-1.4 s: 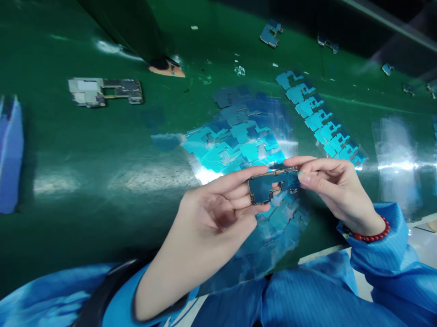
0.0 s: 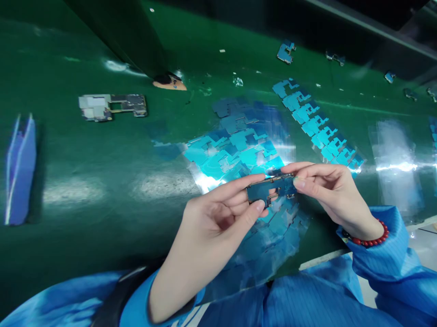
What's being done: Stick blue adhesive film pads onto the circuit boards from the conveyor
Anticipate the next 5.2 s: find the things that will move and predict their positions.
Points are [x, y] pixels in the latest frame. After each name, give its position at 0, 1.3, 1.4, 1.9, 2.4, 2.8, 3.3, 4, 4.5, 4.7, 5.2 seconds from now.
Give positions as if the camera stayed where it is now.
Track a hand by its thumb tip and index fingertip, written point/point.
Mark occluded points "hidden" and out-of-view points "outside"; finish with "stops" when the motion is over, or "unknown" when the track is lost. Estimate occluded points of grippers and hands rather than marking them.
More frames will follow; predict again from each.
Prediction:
circuit board with blue film: [271, 189] [271, 190] [271, 192] [279, 74] [341, 64] stops
blue adhesive film pad: hidden hidden hidden hidden hidden hidden [271, 191] [269, 192] [297, 186] [278, 202] [275, 182]
clear sheet of blue film pads: [234, 156] [234, 156] [234, 156] [234, 156] [234, 156] [234, 156] [250, 166] [246, 168] [236, 172] [243, 170] [243, 170]
left hand: [270, 202]/[267, 177] [270, 196]/[264, 182] [271, 195]/[265, 183] [239, 160]/[250, 166] [186, 141]/[191, 172] [237, 162]/[240, 190] [265, 190]/[265, 211] [268, 194]/[271, 207] [248, 182]/[233, 206] [264, 200]/[258, 212] [249, 189]/[250, 206]
right hand: [294, 185]/[294, 187] [293, 174]/[291, 163] [290, 178]/[289, 168] [289, 78]/[290, 93] [263, 149]/[255, 112] [275, 189]/[265, 171] [274, 219]/[265, 186] [279, 201]/[277, 204] [314, 178]/[312, 181] [282, 201]/[281, 202] [299, 181]/[295, 176]

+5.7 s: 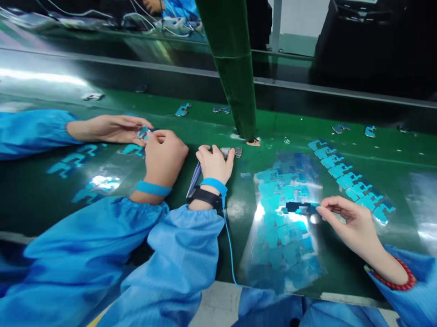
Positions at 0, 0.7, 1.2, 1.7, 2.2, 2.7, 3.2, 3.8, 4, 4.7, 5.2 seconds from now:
circuit board with silver shields: [231, 153] [250, 159] [296, 196] [302, 199] stops
blue adhesive film pad: [302, 208] [331, 202] [311, 203] [303, 205] [304, 204] [303, 204] stops
left hand: [234, 151]/[229, 152] [248, 155]/[243, 148] [293, 196]/[295, 186] [292, 204]/[299, 189] [297, 214]/[302, 194] [298, 216]/[301, 193] [297, 216]/[301, 193] [300, 215]/[300, 194] [300, 215]/[299, 194] [299, 211]/[300, 196] [299, 207]/[297, 199]
right hand: [320, 211]/[322, 215] [342, 206]/[340, 207] [327, 203]/[330, 205] [320, 206]/[324, 206] [319, 208]/[322, 207] [319, 207]/[322, 207] [318, 205]/[321, 207] [318, 207]/[320, 207] [318, 207]/[320, 207] stops

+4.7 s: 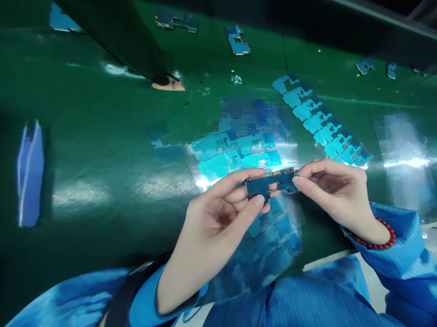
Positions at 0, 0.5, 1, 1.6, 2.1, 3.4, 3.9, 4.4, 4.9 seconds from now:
circuit board with silver shields: [270, 184] [270, 185] [271, 187] [271, 190] [273, 201] [430, 31] stops
blue adhesive film pad: hidden hidden hidden hidden hidden hidden [260, 186] [278, 198] [270, 193]
clear sheet of blue film pads: [236, 154] [236, 154] [236, 154] [236, 154] [236, 154] [236, 154] [261, 170] [249, 167] [254, 162]
left hand: [269, 198]/[267, 172] [267, 191]/[264, 177] [267, 187]/[261, 181] [265, 189]/[258, 179] [261, 185]/[252, 164] [219, 159]/[221, 174] [258, 179]/[251, 179] [270, 195]/[270, 205] [272, 192]/[264, 209]
right hand: [294, 183]/[298, 183] [292, 185]/[296, 185] [289, 186]/[293, 187] [294, 177]/[288, 180] [289, 188]/[288, 188] [282, 197]/[269, 178] [283, 266]/[264, 216] [279, 204]/[277, 190] [275, 210]/[276, 191]

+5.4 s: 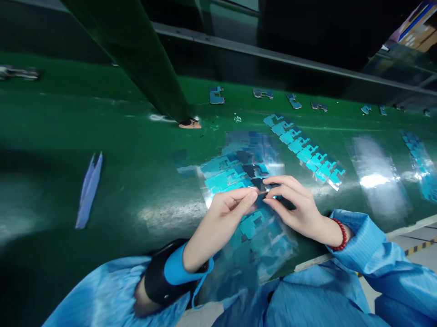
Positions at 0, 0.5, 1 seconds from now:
blue adhesive film pad: [261, 188] [259, 189] [281, 184]
left hand: [260, 195]/[261, 209] [256, 189]/[241, 166] [248, 183]/[232, 163]
right hand: [269, 199]/[266, 201] [270, 199]/[264, 201] [289, 183]/[291, 186]

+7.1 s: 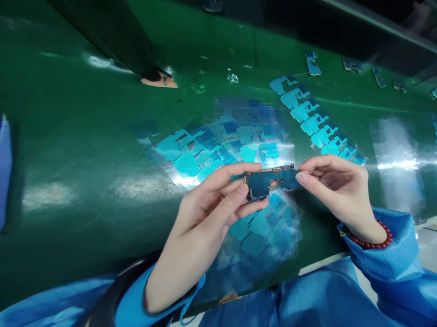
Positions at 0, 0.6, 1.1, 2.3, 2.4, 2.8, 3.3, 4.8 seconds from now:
left hand: [251, 180]/[264, 169] [252, 187]/[263, 169] [266, 197]/[269, 169] [272, 189]/[263, 171] [271, 188]/[262, 170] [270, 189]/[261, 171] [265, 186]/[256, 167] [233, 163]/[242, 158]
right hand: [295, 177]/[300, 172] [296, 179]/[299, 174] [298, 181]/[299, 176] [296, 183]/[295, 177] [295, 183]/[295, 177] [296, 182]/[296, 177] [302, 171]/[301, 168] [312, 148]/[306, 173]

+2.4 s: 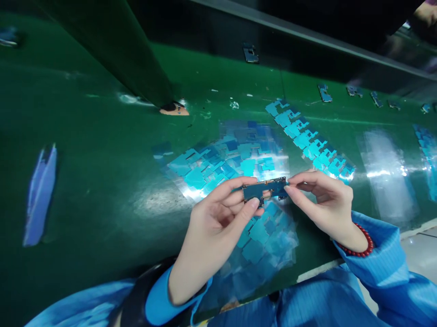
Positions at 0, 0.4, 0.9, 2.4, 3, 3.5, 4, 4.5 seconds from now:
circuit board with silver shields: [264, 191] [265, 190] [261, 187] hidden [277, 75] stops
clear sheet of blue film pads: [203, 169] [203, 169] [203, 169] [203, 169] [203, 169] [203, 169] [240, 172] [220, 177]
left hand: [266, 197]/[259, 182] [265, 198]/[257, 182] [261, 195]/[254, 179] [234, 176]/[242, 172] [199, 163]/[194, 182] [208, 161]/[200, 187] [255, 185]/[249, 183] [257, 187]/[251, 194]
right hand: [288, 191]/[287, 186] [288, 191]/[288, 186] [294, 181]/[292, 178] [299, 162]/[298, 183] [282, 113]/[281, 114] [269, 199]/[257, 187] [261, 261]/[249, 222] [274, 209]/[264, 206]

